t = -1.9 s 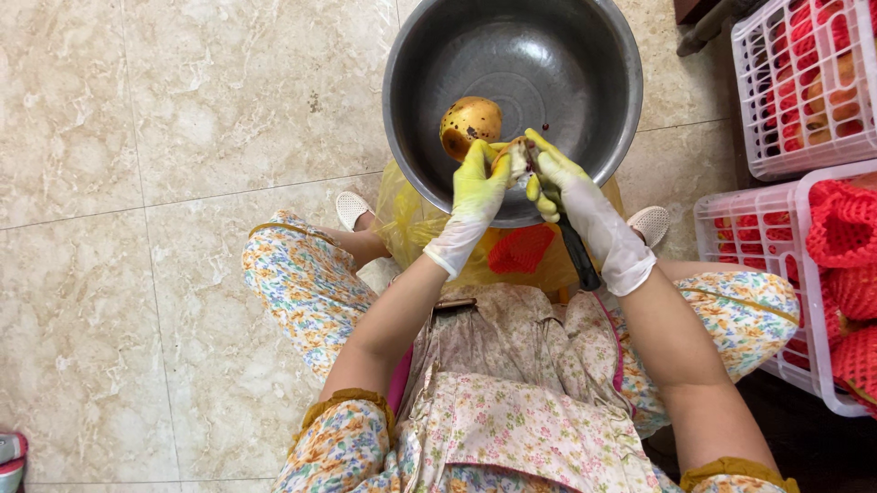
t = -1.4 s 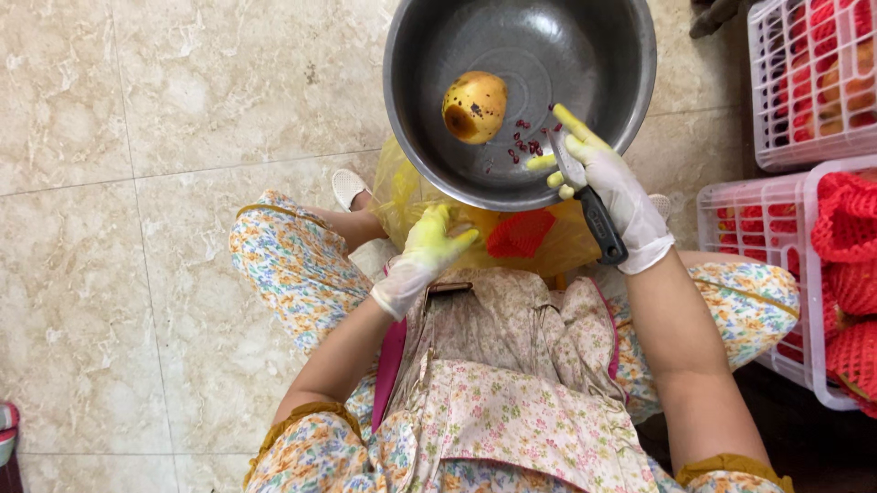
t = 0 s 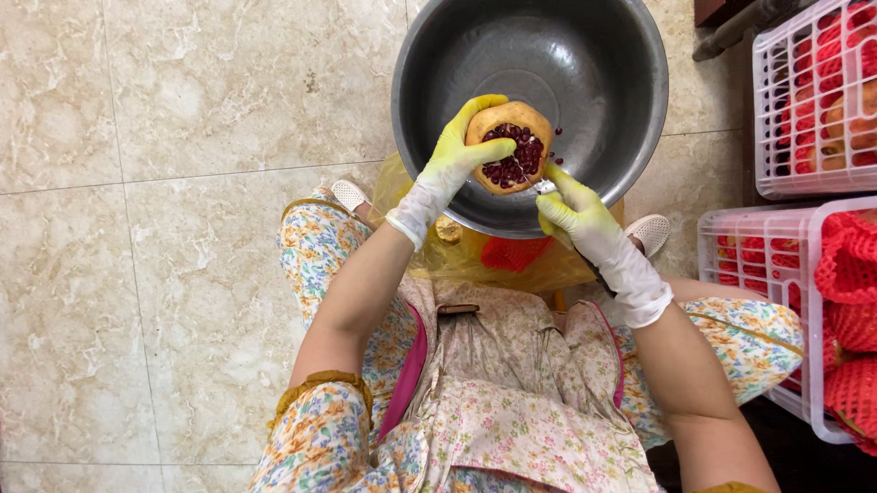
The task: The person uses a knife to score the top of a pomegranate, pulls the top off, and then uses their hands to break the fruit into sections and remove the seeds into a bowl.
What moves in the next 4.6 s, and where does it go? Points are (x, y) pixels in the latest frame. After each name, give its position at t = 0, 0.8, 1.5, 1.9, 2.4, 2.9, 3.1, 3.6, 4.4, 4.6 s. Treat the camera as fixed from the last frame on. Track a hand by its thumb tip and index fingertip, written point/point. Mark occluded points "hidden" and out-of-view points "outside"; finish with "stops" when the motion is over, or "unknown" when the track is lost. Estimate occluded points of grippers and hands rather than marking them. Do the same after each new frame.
yellow pomegranate: (510, 147) (502, 136) (513, 135) (511, 138) (520, 128) (522, 135) (517, 138) (510, 120) (517, 130) (506, 128)
black-handled knife: (573, 226) (592, 235) (566, 242) (570, 212) (573, 263) (572, 240) (569, 233) (581, 253) (568, 242) (577, 237)
left hand: (511, 148)/(504, 104) (473, 118)/(506, 119) (500, 134)/(490, 94) (486, 120)/(516, 120) (495, 127)/(508, 107) (514, 143)/(503, 105) (494, 130)/(515, 122) (492, 123)/(502, 104) (517, 143)/(488, 94) (494, 126)/(496, 100)
right hand: (542, 198)/(533, 163) (555, 205)/(551, 158) (537, 194)/(529, 155) (544, 207)/(555, 140) (537, 215)/(537, 166) (552, 187)/(535, 156) (543, 204)/(542, 149) (539, 205)/(537, 158) (544, 184)/(546, 140) (543, 191)/(551, 136)

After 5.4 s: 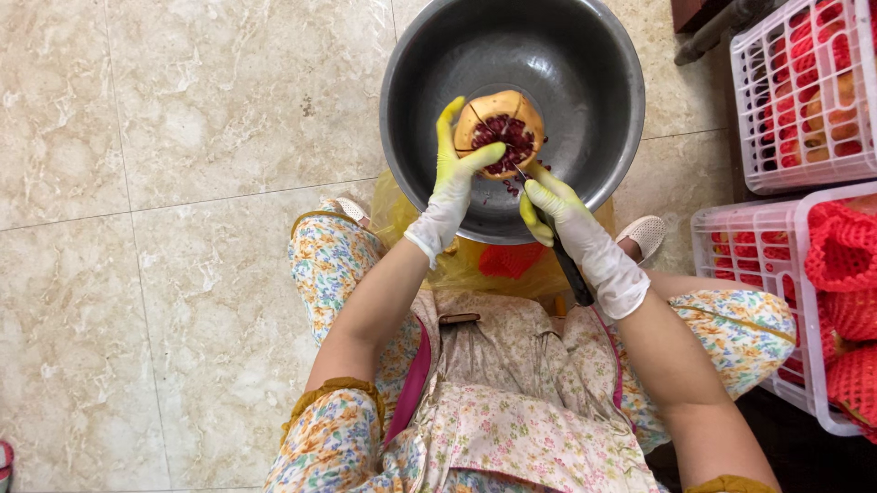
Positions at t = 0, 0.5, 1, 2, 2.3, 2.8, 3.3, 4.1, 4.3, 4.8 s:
yellow pomegranate: (500, 134) (497, 140) (500, 130) (501, 143) (499, 153) (505, 142) (506, 139) (526, 134) (521, 139) (505, 140)
black-handled knife: (554, 238) (563, 227) (558, 243) (566, 223) (555, 207) (536, 206) (549, 203) (571, 200) (565, 180) (554, 187)
left hand: (497, 148)/(464, 110) (477, 137)/(498, 127) (485, 138)/(475, 118) (488, 147)/(483, 113) (479, 138)/(502, 135) (508, 149)/(489, 116) (495, 136)/(482, 111) (513, 131)/(501, 119) (519, 154)/(499, 111) (509, 163)/(495, 120)
right hand: (531, 180)/(513, 157) (534, 199)/(533, 149) (525, 204)/(515, 162) (535, 197)/(525, 155) (538, 208)/(533, 157) (527, 123)/(514, 136) (526, 126)/(518, 127) (524, 173)/(554, 106) (527, 174)/(554, 109) (538, 175)/(539, 123)

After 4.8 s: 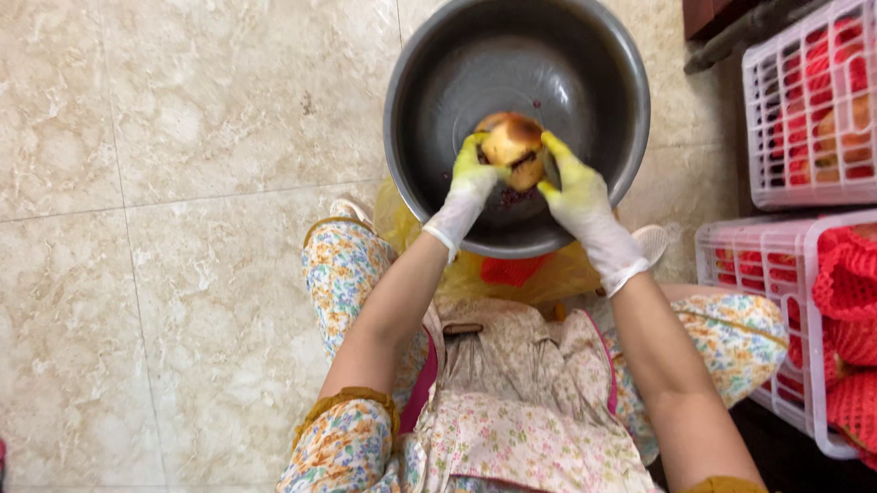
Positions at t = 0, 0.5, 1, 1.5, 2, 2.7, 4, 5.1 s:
yellow pomegranate: (511, 148) (505, 140) (505, 145) (525, 158) (533, 157) (505, 129) (517, 134) (522, 133)
black-handled knife: (559, 199) (555, 225) (568, 230) (562, 230) (573, 216) hidden (548, 180) (526, 194)
left hand: (514, 171)/(501, 127) (520, 150)/(513, 136) (522, 146)/(506, 140) (498, 144)/(516, 145) (520, 163)/(516, 159) (476, 132)/(495, 133) (498, 139)/(516, 136) (507, 148)/(526, 141)
right hand: (543, 185)/(547, 134) (527, 186)/(539, 130) (538, 183)/(541, 139) (573, 140)/(531, 163) (556, 147)/(575, 141) (546, 207)/(542, 180) (534, 226)/(523, 218) (534, 225)/(522, 221)

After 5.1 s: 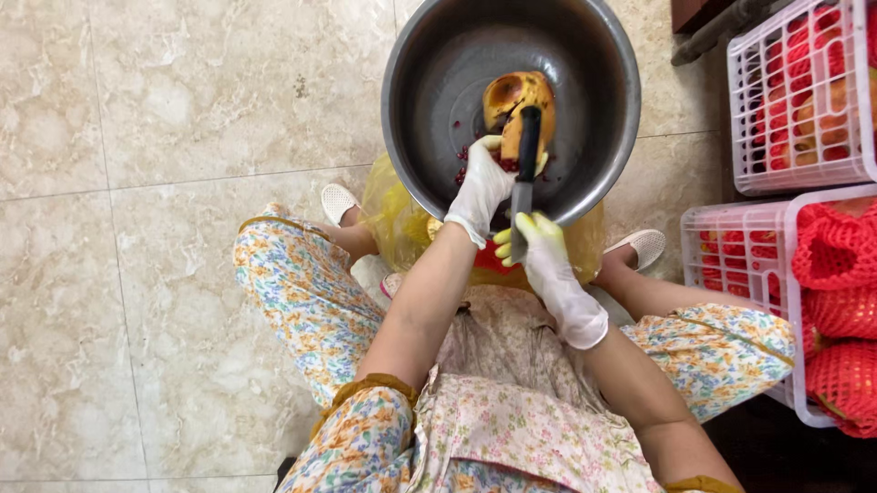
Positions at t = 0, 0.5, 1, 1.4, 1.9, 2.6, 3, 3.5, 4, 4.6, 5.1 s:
yellow pomegranate: (519, 118) (519, 108) (512, 127) (510, 126) (508, 121) (514, 125) (507, 124) (500, 123) (516, 120) (517, 126) (513, 129)
black-handled knife: (525, 175) (546, 166) (544, 181) (576, 136) (526, 158) (529, 168) (557, 152) (535, 159) (529, 169) (554, 153) (578, 139)
left hand: (504, 132)/(522, 126) (497, 130)/(517, 124) (501, 120)/(512, 116) (488, 124)/(505, 117) (492, 126)/(508, 117) (501, 124)/(511, 118) (492, 131)/(506, 120) (488, 132)/(503, 121) (501, 134)/(513, 124) (503, 117)/(510, 116) (492, 116)/(507, 117)
right hand: (532, 206)/(520, 203) (531, 199)/(519, 196) (542, 191)/(530, 185) (541, 189)/(525, 185) (525, 190)/(509, 191) (535, 193)/(521, 195) (532, 203)/(520, 201) (530, 201)/(516, 202) (536, 202)/(524, 202) (553, 188)/(542, 180) (547, 194)/(536, 193)

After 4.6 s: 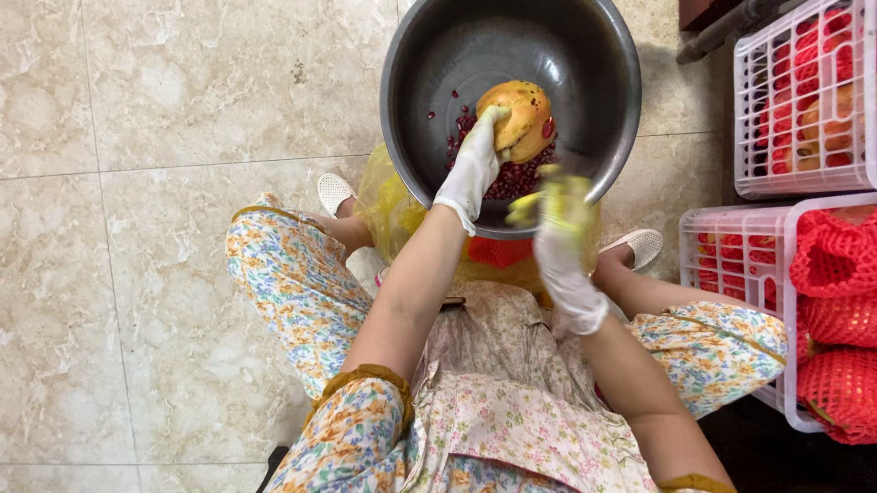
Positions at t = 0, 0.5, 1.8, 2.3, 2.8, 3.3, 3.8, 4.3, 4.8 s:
black-handled knife: (556, 148) (580, 135) (567, 149) (578, 134) (543, 157) (615, 121) (540, 146) (535, 156) (546, 142)
right hand: (554, 183)/(542, 175) (547, 189)/(536, 188) (536, 192)/(522, 188) (546, 187)/(533, 185) (543, 192)/(526, 196) (573, 177)/(555, 175) (545, 181)/(529, 183) (541, 183)/(525, 183) (529, 199)/(517, 199)

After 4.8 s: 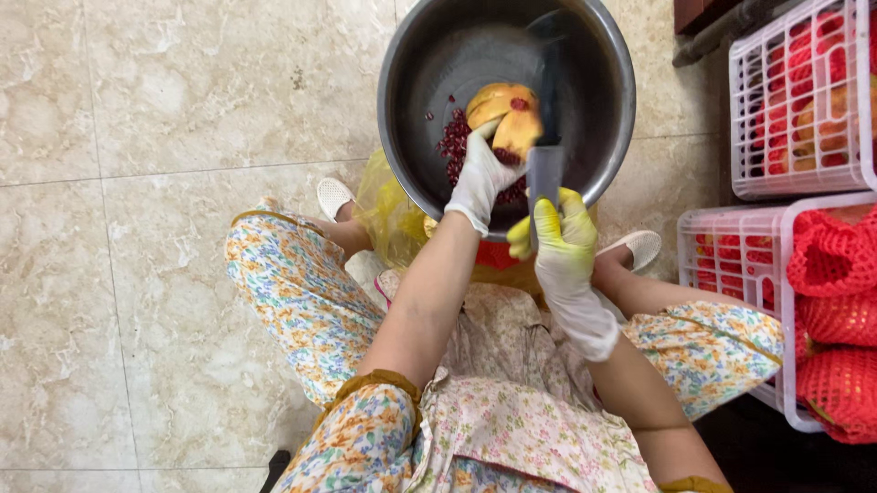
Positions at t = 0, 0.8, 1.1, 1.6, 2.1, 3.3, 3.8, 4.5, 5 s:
black-handled knife: (547, 147) (554, 156) (566, 143) (544, 160) (519, 171) (539, 151) (587, 126) (531, 157) (573, 144)
left hand: (494, 122)/(511, 118) (499, 114)/(515, 110) (494, 124)/(515, 118) (495, 120)/(512, 118) (499, 111)/(514, 112) (500, 115)/(498, 101) (498, 98)/(515, 101) (504, 105)/(518, 104) (498, 109)/(511, 104)
right hand: (531, 203)/(518, 203) (541, 205)/(527, 203) (544, 197)/(531, 195) (540, 203)/(523, 203) (533, 202)/(518, 203) (546, 182)/(530, 185) (566, 186)/(548, 185) (545, 197)/(530, 191) (539, 199)/(526, 196)

